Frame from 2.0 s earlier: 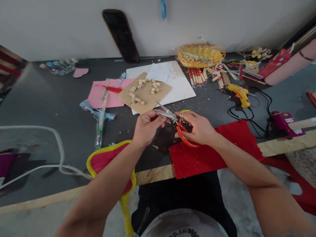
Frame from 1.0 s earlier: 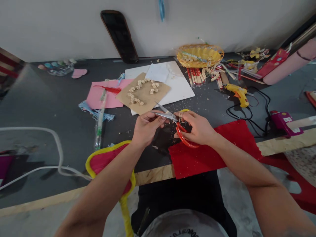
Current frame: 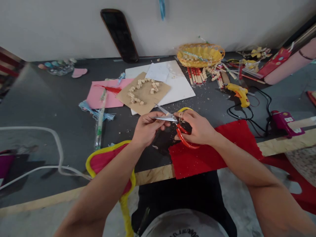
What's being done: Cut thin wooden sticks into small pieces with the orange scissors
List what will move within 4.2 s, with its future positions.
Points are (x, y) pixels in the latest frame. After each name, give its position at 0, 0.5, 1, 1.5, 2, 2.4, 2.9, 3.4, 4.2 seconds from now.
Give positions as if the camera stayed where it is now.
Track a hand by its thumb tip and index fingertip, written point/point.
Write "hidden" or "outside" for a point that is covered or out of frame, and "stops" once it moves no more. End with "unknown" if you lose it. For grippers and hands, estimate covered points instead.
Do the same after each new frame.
orange and yellow handled scissors: (179, 122) (178, 122) (184, 114) (195, 103) stops
small wooden stick piece: (166, 117) (166, 115) (165, 114) (165, 113) (166, 114) (162, 111) (163, 112) (171, 119) (173, 120)
small wooden stick piece: hidden hidden hidden hidden hidden (160, 85) (172, 103) (173, 118) (175, 119)
left hand: (169, 119)/(167, 118) (170, 118)/(168, 119) (168, 115)/(167, 115) (169, 116)/(168, 113) (170, 116)/(168, 115) (164, 112)/(165, 112) (167, 113)/(166, 115) (175, 121)/(173, 124) (175, 123)/(176, 124)
right hand: (175, 139)/(174, 116) (175, 137)/(174, 117) (180, 124)/(183, 104) (196, 111)/(199, 96) (176, 95)/(172, 91) (162, 86)/(161, 86) (172, 104)/(173, 106) (174, 119)/(174, 121) (176, 120)/(172, 121)

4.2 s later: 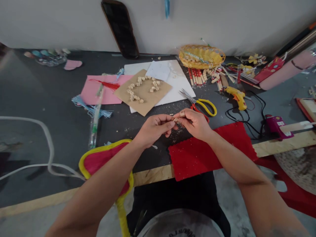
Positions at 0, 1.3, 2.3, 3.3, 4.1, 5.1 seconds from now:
orange and yellow handled scissors: (197, 103) (197, 103) (197, 103) (195, 104) (179, 115) (180, 116)
small wooden stick piece: (175, 120) (176, 120) (175, 120) (169, 113) (161, 108) (161, 109)
left hand: (178, 123)/(177, 124) (178, 123)/(176, 122) (178, 123)/(175, 122) (172, 114)/(169, 119) (163, 109)/(161, 109) (164, 110)/(161, 114)
right hand: (178, 119)/(174, 121) (177, 120)/(178, 121) (177, 124)/(178, 122) (198, 110)/(201, 102) (178, 132)/(175, 106) (180, 127)/(176, 108)

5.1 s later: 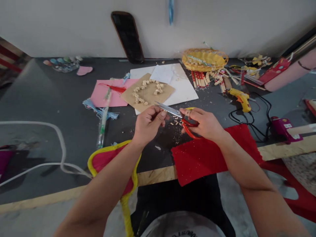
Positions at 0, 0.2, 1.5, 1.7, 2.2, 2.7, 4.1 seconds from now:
orange and yellow handled scissors: (183, 118) (187, 114) (186, 126) (186, 127) (184, 127) (187, 115) (185, 115)
small wooden stick piece: (164, 111) (164, 111) (165, 126) (164, 126) (165, 125) (166, 122) (164, 110)
left hand: (167, 112)/(165, 116) (167, 112)/(165, 114) (167, 129)/(166, 127) (168, 128)/(168, 128) (166, 128)/(165, 129) (168, 123)/(167, 124) (166, 111)/(164, 114)
right hand: (183, 128)/(179, 110) (184, 129)/(183, 106) (188, 135)/(178, 119) (187, 136)/(177, 119) (185, 137)/(177, 119) (185, 132)/(182, 107) (182, 127)/(182, 107)

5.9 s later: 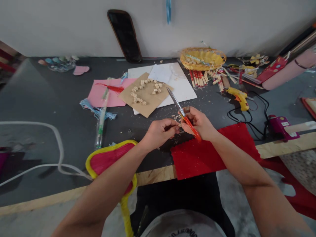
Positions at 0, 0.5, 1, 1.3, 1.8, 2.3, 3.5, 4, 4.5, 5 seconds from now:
orange and yellow handled scissors: (183, 115) (183, 120) (181, 120) (181, 120) (185, 114) (183, 118) (180, 120) stops
small wooden stick piece: (178, 126) (163, 109) (166, 114) (167, 114) (162, 109) (168, 116) (162, 109) (165, 112) stops
left hand: (179, 128)/(179, 129) (166, 111)/(165, 112) (169, 115)/(168, 117) (170, 115)/(168, 118) (161, 110)/(161, 109) (168, 116)/(168, 116) (166, 111)/(164, 113) (168, 113)/(166, 113) (170, 115)/(168, 113) (170, 115)/(170, 116)
right hand: (181, 128)/(180, 114) (180, 130)/(179, 114) (176, 132)/(176, 114) (176, 133)/(176, 115) (181, 123)/(182, 108) (183, 124)/(177, 112) (174, 132)/(176, 117) unknown

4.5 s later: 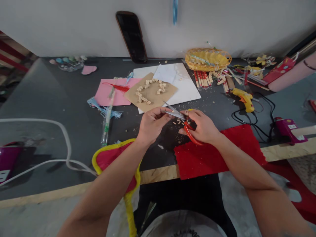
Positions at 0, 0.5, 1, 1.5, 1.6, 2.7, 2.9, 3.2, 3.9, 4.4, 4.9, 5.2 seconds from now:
left hand: (174, 114)/(172, 112) (175, 115)/(174, 115) (174, 117)/(174, 116) (175, 120)/(175, 120) (175, 120)/(175, 119) (174, 119)/(174, 120) (175, 120)/(174, 120) (175, 119)/(175, 120) (175, 119)/(175, 119) (177, 119)/(176, 121) (176, 119)/(176, 119) (175, 121)/(176, 122)
right hand: (179, 132)/(180, 114) (178, 132)/(180, 116) (178, 133)/(180, 116) (179, 137)/(179, 118) (178, 137)/(179, 118) (177, 138)/(180, 115) (178, 138)/(179, 116) (178, 136)/(180, 118) (177, 136)/(181, 115) (178, 135)/(180, 118) (177, 135)/(180, 115) (178, 137)/(180, 116)

